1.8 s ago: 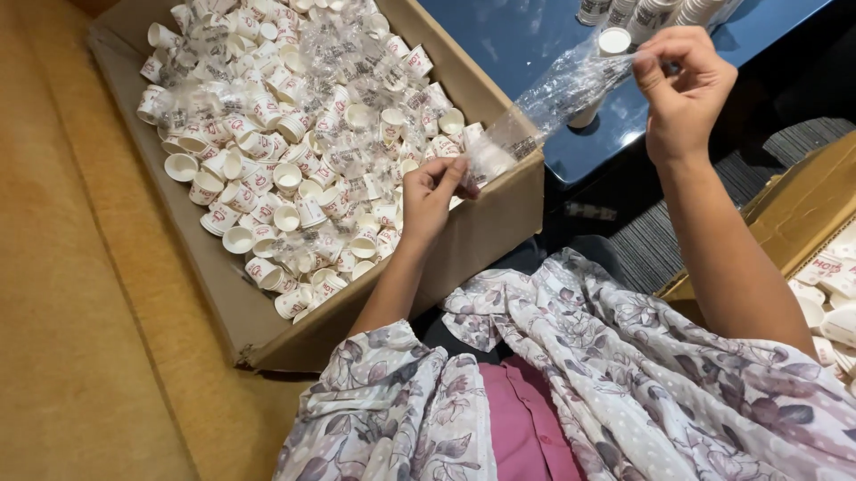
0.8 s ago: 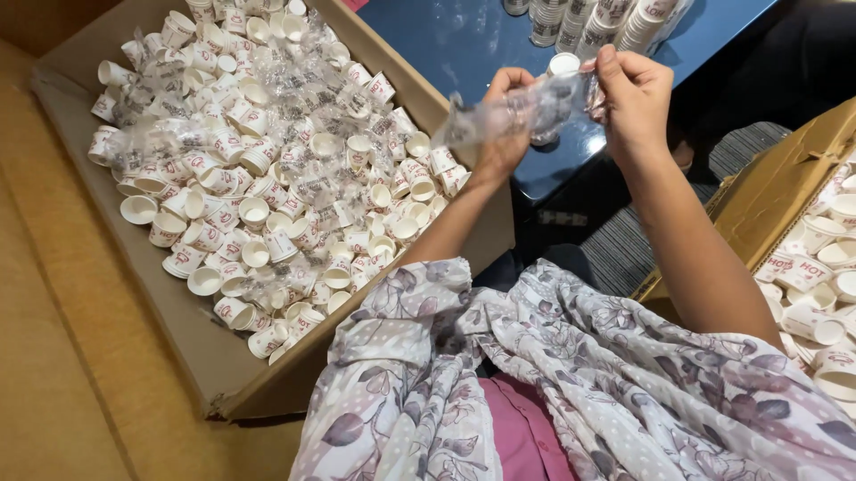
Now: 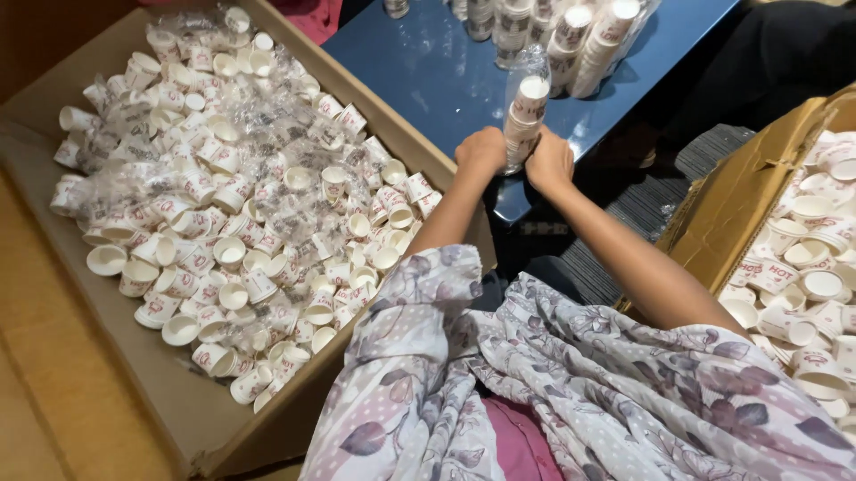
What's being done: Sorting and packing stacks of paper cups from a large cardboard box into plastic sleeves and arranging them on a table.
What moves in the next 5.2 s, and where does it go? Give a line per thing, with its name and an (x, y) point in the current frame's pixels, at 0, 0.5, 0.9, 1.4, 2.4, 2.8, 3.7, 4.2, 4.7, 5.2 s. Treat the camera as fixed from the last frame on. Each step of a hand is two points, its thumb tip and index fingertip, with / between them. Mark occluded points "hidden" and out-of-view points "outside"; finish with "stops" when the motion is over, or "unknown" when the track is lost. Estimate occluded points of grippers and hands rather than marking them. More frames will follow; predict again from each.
clear plastic sleeve: (526, 107) (512, 209) (479, 326) (476, 271) (442, 245) (448, 261) (478, 265) (488, 250) (471, 249) (481, 251)
tall stack of paper cups: (523, 124) (514, 197) (480, 322) (476, 274) (441, 248) (447, 261) (478, 265) (487, 249) (471, 248) (480, 247)
left hand: (494, 144)/(490, 141) (493, 148)/(484, 147) (487, 199)/(475, 199) (423, 245)/(479, 212) (429, 201)/(440, 193) (445, 216)/(457, 219) (477, 224)/(473, 230) (467, 215)/(475, 213) (421, 193)/(448, 198) (428, 200)/(446, 214)
right hand: (535, 148)/(532, 134) (520, 136)/(518, 141) (486, 259)/(485, 270) (459, 277)/(465, 265) (442, 257)/(445, 233) (442, 252)/(452, 224) (493, 197)/(497, 201) (486, 186)/(478, 181) (454, 238)/(454, 194) (454, 234)/(455, 192)

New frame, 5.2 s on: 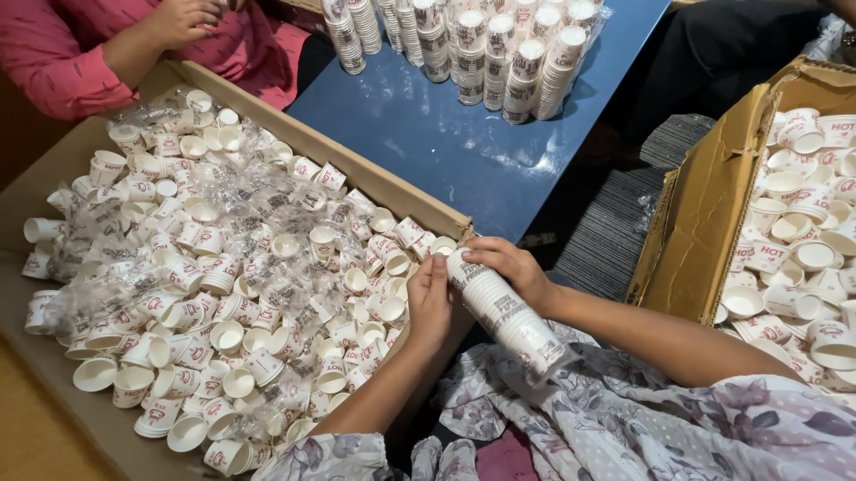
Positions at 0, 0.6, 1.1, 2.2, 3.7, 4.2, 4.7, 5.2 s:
clear plastic sleeve: (508, 314) (522, 300) (520, 299) (558, 222) (538, 90) stops
tall stack of paper cups: (507, 311) (519, 297) (518, 296) (556, 219) (538, 90) stops
left hand: (437, 259)/(457, 268) (442, 257)/(469, 262) (442, 254)/(458, 246) (424, 249)/(426, 230) (408, 272)/(393, 248) (349, 382)/(342, 356) (334, 333)/(335, 324) (337, 305)/(340, 295)
right hand: (472, 292)/(467, 254) (473, 292)/(471, 247) (474, 290)/(470, 245) (513, 200)/(521, 177) (507, 147)/(528, 128) (334, 296)/(325, 292) (353, 267)/(340, 260) (362, 262)/(348, 257)

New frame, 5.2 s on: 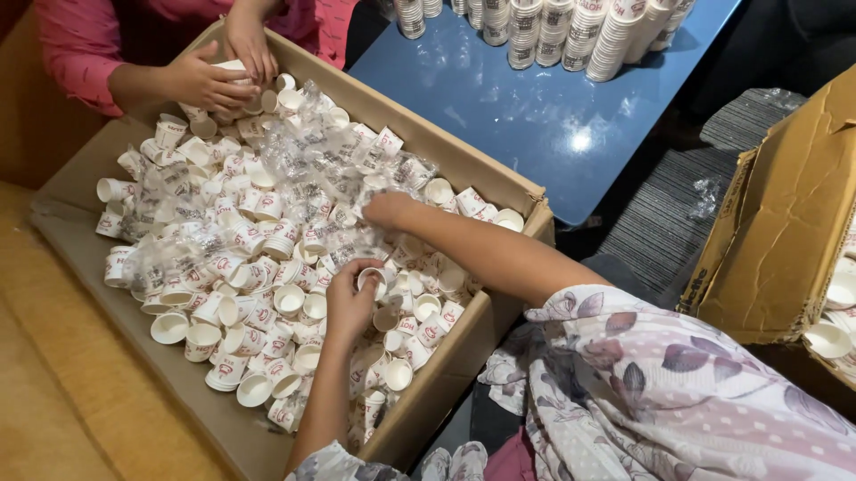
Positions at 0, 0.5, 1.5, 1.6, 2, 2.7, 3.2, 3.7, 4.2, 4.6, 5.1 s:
stack of red-printed paper cups: (372, 282) (363, 271) (349, 262) (331, 261) (343, 266) (340, 257) (328, 263) (346, 261) (326, 266) (329, 264) (335, 262)
white paper cup: hidden hidden (372, 234) (359, 225) (355, 239) (342, 251) hidden hidden hidden hidden hidden
white paper cup: hidden hidden hidden hidden hidden hidden (347, 205) (342, 237) hidden hidden hidden
left hand: (375, 277)/(378, 268) (360, 275)/(363, 256) (354, 270)/(353, 249) (338, 268)/(328, 248) (348, 262)/(335, 235) (335, 274)/(324, 235) (311, 256)/(315, 250) (336, 256)/(340, 249) (306, 260)/(319, 254) (309, 259)/(322, 254) (317, 255)/(329, 252)
right hand: (399, 233)/(384, 228) (366, 210)/(365, 193) (393, 257)/(378, 238) (373, 249)/(364, 234) (362, 253)/(346, 246) (353, 272)/(339, 253) (345, 227)/(318, 211) (336, 230)/(327, 242) (397, 238)/(407, 235) (424, 250)/(418, 224) (417, 278)/(420, 274)

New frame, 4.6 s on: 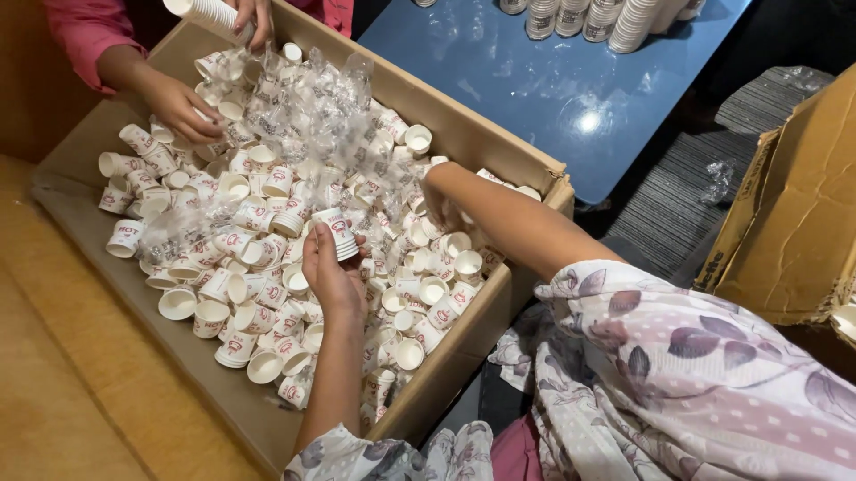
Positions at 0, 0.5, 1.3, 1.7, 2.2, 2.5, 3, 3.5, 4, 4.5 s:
stack of red-printed paper cups: (337, 234) (344, 232) (335, 240) (344, 242) (346, 246) (336, 234) (340, 241) (337, 239) (343, 250) (333, 240)
handful of paper cups: hidden hidden (316, 162) (301, 194) (307, 193) (337, 118) (326, 147) (311, 169) (306, 200) (311, 163)
left hand: (317, 227)/(330, 223) (326, 224)/(337, 222) (327, 225)/(332, 229) (333, 222)/(333, 230) (340, 228)/(337, 215) (335, 228)/(329, 213) (329, 221)/(332, 218) (331, 219)/(334, 219) (334, 229)/(333, 225) (317, 225)/(321, 212)
right hand: (431, 224)/(425, 199) (424, 253)/(426, 249) (322, 189)/(308, 150) (313, 216)/(292, 172) (302, 219)/(294, 177) (342, 185)/(306, 149) (320, 202)/(304, 183) (352, 208)/(283, 206) (320, 237)/(287, 247) (343, 220)/(282, 198)

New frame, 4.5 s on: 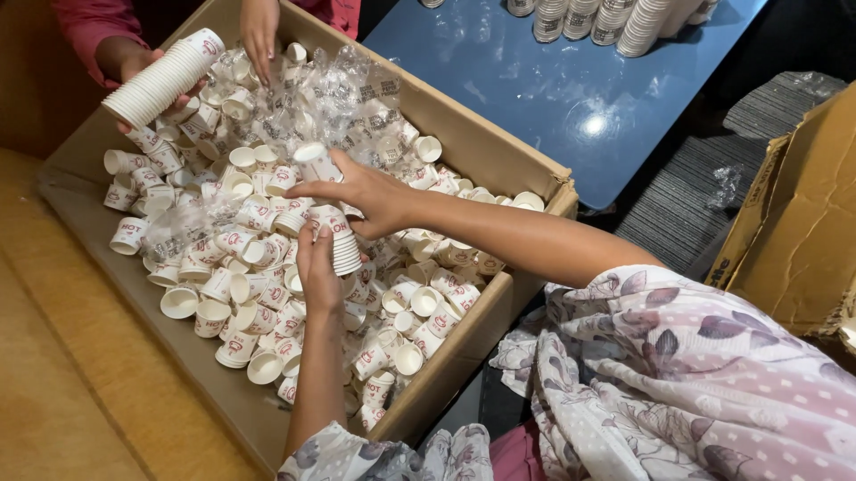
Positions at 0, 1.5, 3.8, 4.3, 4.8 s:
stack of red-printed paper cups: (337, 240) (267, 234) hidden (340, 254) (344, 247)
left hand: (321, 226)/(326, 213) (250, 242)/(222, 232) unknown
right hand: (347, 221)/(288, 198) (392, 303)/(367, 304) (425, 299)/(400, 271) (370, 200)/(359, 195) (357, 217)/(350, 215)

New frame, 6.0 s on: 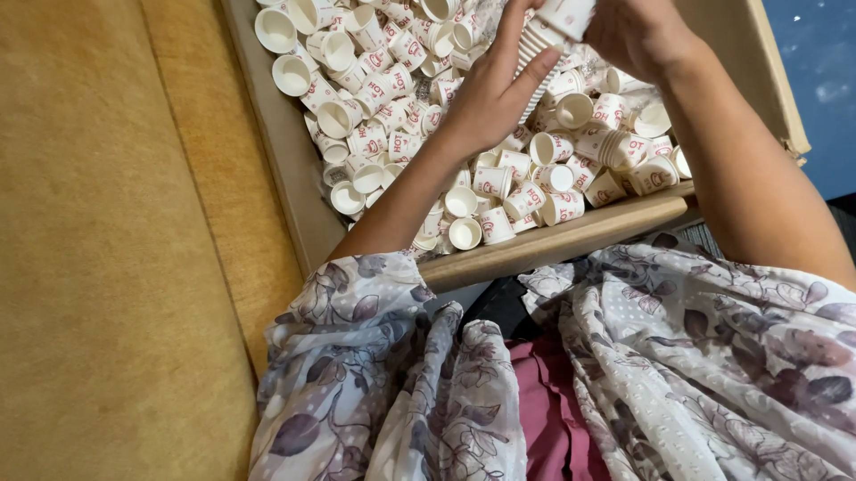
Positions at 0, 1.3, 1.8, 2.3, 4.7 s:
stack of red-printed paper cups: (542, 56) (522, 50) (550, 57) (543, 55) (521, 58)
left hand: (552, 52)/outside (530, 11)/outside (555, 33)/outside (559, 38)/(551, 1) (526, 31)/outside
right hand: outside (543, 63)/(542, 36) (570, 24)/(573, 46) outside/(569, 19) (579, 25)/(570, 32)

